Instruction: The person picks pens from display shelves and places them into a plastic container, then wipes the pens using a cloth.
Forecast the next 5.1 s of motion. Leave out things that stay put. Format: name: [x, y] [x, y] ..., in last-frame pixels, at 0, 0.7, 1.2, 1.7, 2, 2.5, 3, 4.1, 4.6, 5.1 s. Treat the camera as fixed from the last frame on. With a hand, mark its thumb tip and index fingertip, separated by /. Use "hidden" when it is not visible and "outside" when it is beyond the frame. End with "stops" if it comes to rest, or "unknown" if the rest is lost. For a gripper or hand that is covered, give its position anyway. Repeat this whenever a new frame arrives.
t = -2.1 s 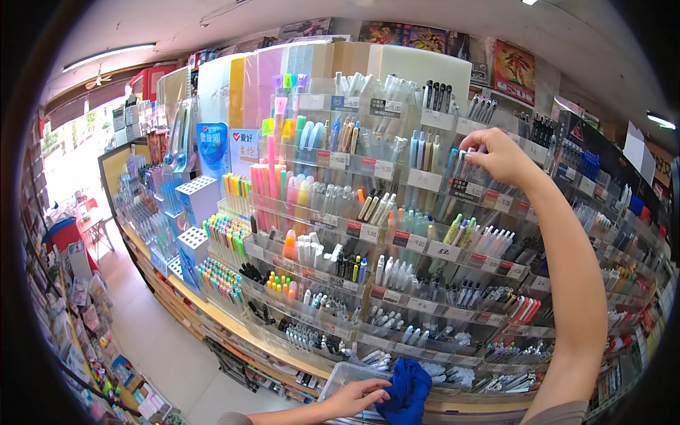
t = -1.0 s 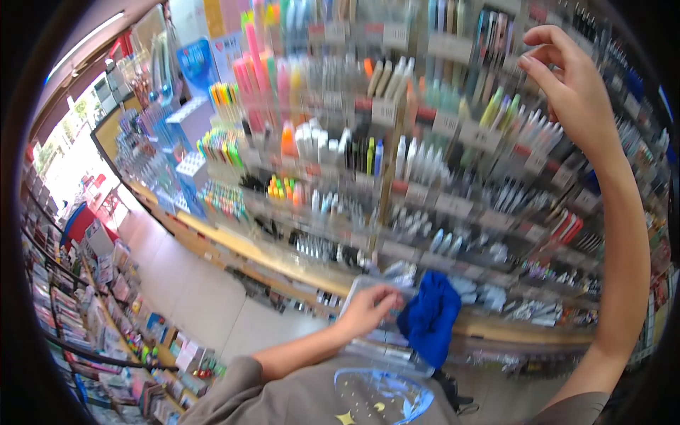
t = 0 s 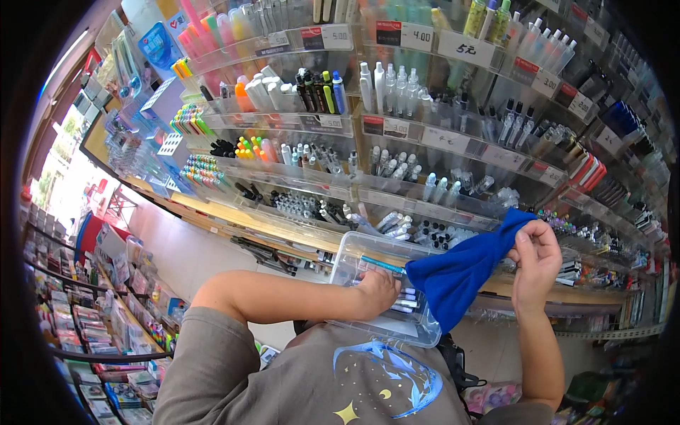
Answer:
blue cloth: [459, 272] [466, 278] [447, 284] [415, 264] [418, 278] [414, 270] [419, 268] [416, 266] [423, 259] [424, 265]
bunch of white and pastel pens: [399, 299] [399, 284] [376, 262] [375, 248] [371, 252] [376, 260] [378, 260] [372, 261] [380, 261] [379, 257]
left hand: [381, 295]/[387, 281] [374, 290]/[384, 278] [379, 284]/[380, 288] [386, 272]/[391, 275] [382, 277]/[385, 276] [385, 284]/[386, 274] [387, 286]/[387, 277] [381, 284]/[383, 279] [389, 287]/[392, 286] [390, 282]/[394, 289]
right hand: [520, 232]/[524, 231] [502, 239]/[500, 226] [470, 253]/[452, 259] [402, 256]/[413, 229] [394, 249]/[392, 235] [398, 250]/[402, 230] [408, 244]/[410, 225] [396, 248]/[406, 226] [425, 228]/[416, 228] [418, 234]/[404, 225]

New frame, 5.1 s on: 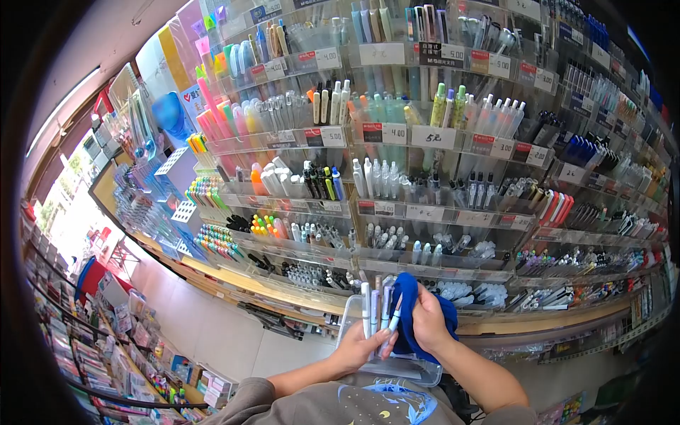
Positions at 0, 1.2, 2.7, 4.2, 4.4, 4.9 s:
blue cloth: [416, 314] [427, 320] [428, 334] stops
bunch of white and pastel pens: [378, 312] [358, 290] [351, 304] [378, 314] [379, 315] [370, 308]
lavender pen: hidden [380, 300] [413, 267] [445, 19] hidden hidden
left hand: [389, 331]/[394, 337] [379, 301]/[381, 299] [369, 321]/[378, 311] [390, 328]/[394, 330] [390, 330]/[394, 333] [380, 325]/[385, 327]
right hand: [409, 290]/[398, 284] [388, 318]/[388, 307] [414, 275]/[419, 259] [459, 20]/outside [439, 19]/[425, 2] [451, 53]/[442, 42]

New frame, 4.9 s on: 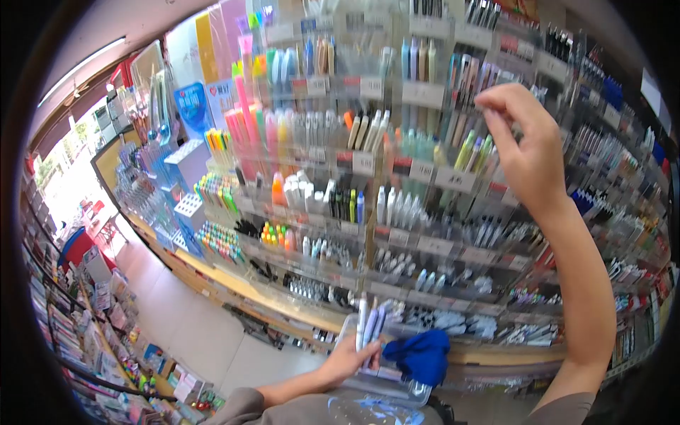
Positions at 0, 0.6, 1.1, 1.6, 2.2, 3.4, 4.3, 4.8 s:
blue cloth: [421, 356] [424, 357] [400, 341] [412, 346] [408, 340] [402, 331] [411, 332] [408, 333]
bunch of white and pastel pens: [370, 327] [368, 333] [367, 333] [369, 339] [381, 350] stops
left hand: [378, 344]/[382, 347] [379, 344]/[388, 341] [378, 347]/[384, 349] [375, 351]/[390, 351] [393, 359]/[395, 368] [387, 355]/[401, 364] [380, 346]/[390, 347] [377, 346]/[385, 350]
right hand: [494, 114]/[489, 103] [400, 345]/[406, 343] [380, 345]/[388, 333] [401, 325]/[390, 341] [390, 322]/[389, 322] [382, 326]/[383, 319] [386, 322]/[392, 316] [383, 326]/[388, 317]

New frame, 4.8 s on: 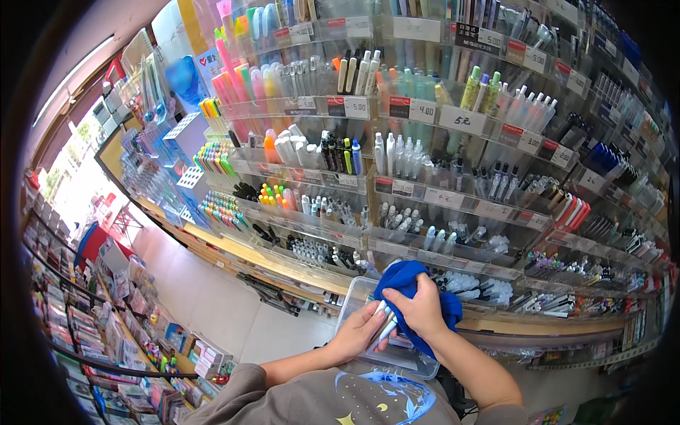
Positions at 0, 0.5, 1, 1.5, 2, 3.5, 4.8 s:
bunch of white and pastel pens: [385, 321] [388, 316] [378, 298] [376, 298] [379, 300] [381, 301] [359, 287]
left hand: [383, 311]/[392, 316] [387, 314]/[392, 317] [380, 306]/[381, 305] [379, 308]/[382, 304] [383, 313]/[384, 309] [386, 317]/[388, 317] [370, 301]/[367, 298]

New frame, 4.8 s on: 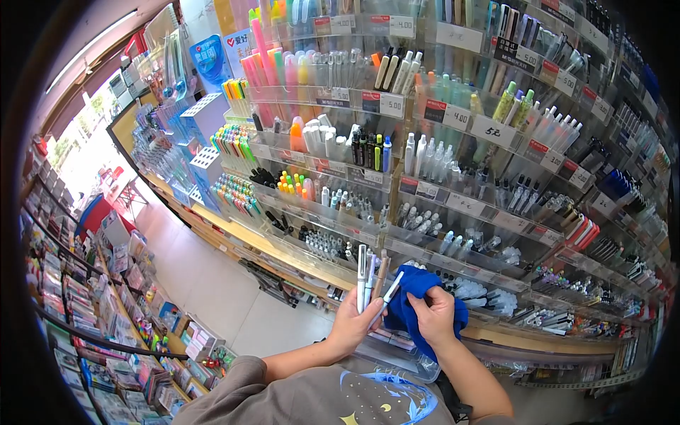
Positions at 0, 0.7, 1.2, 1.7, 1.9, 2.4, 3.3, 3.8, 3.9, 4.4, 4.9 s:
bunch of white and pastel pens: [372, 285] [376, 288] [379, 289] [382, 290] [381, 288] [383, 291] [402, 311] [397, 327] [399, 328] [392, 299] [398, 298]
left hand: [382, 299]/[379, 296] [388, 308]/[385, 295] [390, 310]/[386, 298] [390, 311]/[387, 300] [388, 307]/[385, 298] [392, 313]/[389, 299] [410, 331]/[412, 337] [408, 335]/[411, 344] [410, 335]/[412, 343] [399, 317]/[402, 323] [399, 314]/[402, 323]
right hand: [407, 295]/[406, 289] [401, 293]/[404, 281] [411, 286]/[408, 281] [424, 275]/[420, 272] [432, 270]/[426, 269] [414, 284]/[410, 283] [409, 286]/[407, 283] [396, 298]/[401, 282] [408, 288]/[408, 284] [405, 289]/[405, 274] [425, 274]/[413, 273]

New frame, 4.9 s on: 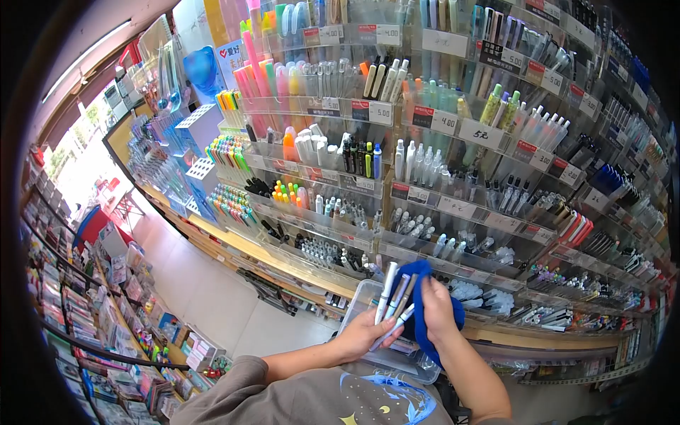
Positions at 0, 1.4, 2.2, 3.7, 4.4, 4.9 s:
blue cloth: [425, 305] [425, 306] [421, 318] [425, 324] stops
bunch of white and pastel pens: [394, 302] [389, 295] [402, 281] [367, 297] [359, 292] [348, 281]
left hand: [395, 318]/[399, 326] [392, 317]/[395, 317] [385, 311]/[387, 308] [368, 270]/[364, 270] [354, 264]/[350, 265] [327, 245]/[327, 249]
right hand: [420, 277]/[408, 276] [424, 277]/[413, 284] [401, 297]/[398, 287] [381, 318]/[372, 312] [378, 318]/[377, 317] [398, 325]/[402, 310]

